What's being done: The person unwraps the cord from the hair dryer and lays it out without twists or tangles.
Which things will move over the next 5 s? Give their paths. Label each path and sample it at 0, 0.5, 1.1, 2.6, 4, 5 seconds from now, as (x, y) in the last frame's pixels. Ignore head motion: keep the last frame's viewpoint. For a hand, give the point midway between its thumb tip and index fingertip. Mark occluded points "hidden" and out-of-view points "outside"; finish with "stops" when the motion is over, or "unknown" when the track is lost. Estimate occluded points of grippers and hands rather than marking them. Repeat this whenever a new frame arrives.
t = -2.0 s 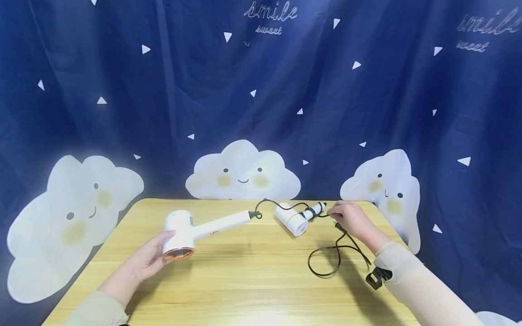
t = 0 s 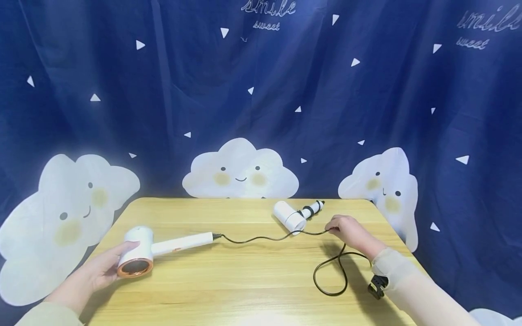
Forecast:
right hand: (327, 232) (322, 234) (321, 236) (318, 236) (338, 238) (362, 254)

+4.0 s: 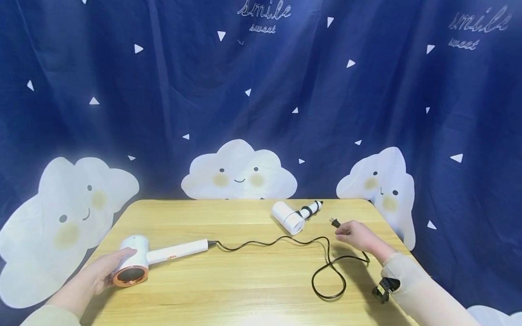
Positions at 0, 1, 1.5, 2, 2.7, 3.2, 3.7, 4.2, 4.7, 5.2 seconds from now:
right hand: (336, 237) (360, 253) (370, 252) (374, 241) (374, 238) (374, 236) (369, 245) (358, 253) (356, 249) (362, 243)

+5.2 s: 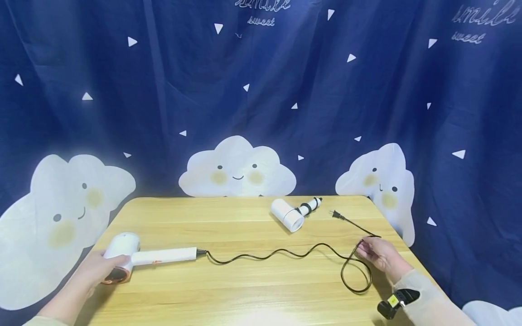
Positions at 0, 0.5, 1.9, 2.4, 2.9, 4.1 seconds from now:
white hair dryer with rose-gold ring: (130, 257) (127, 257) (120, 258) (119, 258) (119, 258) hidden
left hand: (117, 259) (111, 258) (103, 257) stops
right hand: (362, 240) (372, 231) (390, 217) (387, 221) (382, 228) (365, 252)

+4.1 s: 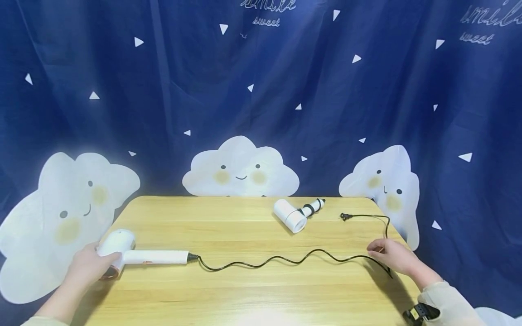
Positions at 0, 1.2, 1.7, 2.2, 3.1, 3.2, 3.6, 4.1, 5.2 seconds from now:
right hand: (368, 254) (380, 267) (383, 273) (381, 273) (370, 260) (367, 258) (353, 250) (335, 239) (314, 216)

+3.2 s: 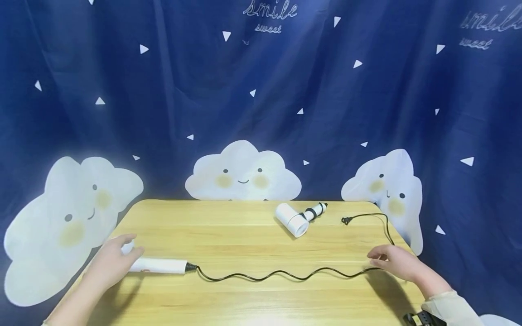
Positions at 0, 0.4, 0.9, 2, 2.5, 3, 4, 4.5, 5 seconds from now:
left hand: (136, 241) (166, 241) (212, 235) (254, 216) (267, 213) (275, 212) (285, 221) stops
right hand: (369, 262) (356, 253) (337, 242) (316, 219) (312, 214) (310, 211) (307, 216) (306, 222) (304, 227)

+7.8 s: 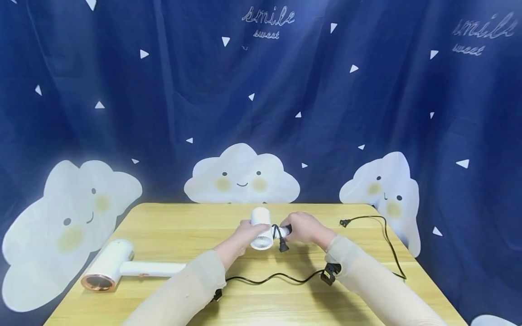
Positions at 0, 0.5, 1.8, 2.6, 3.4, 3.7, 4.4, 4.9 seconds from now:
small white hair dryer with black cord: (267, 230) (262, 231) (254, 230) (252, 230) stops
left hand: (263, 228) (261, 230) (253, 231) (251, 230) stops
right hand: (287, 239) (282, 240) (272, 240) (269, 236) (265, 233) (263, 233) (263, 230) (263, 228)

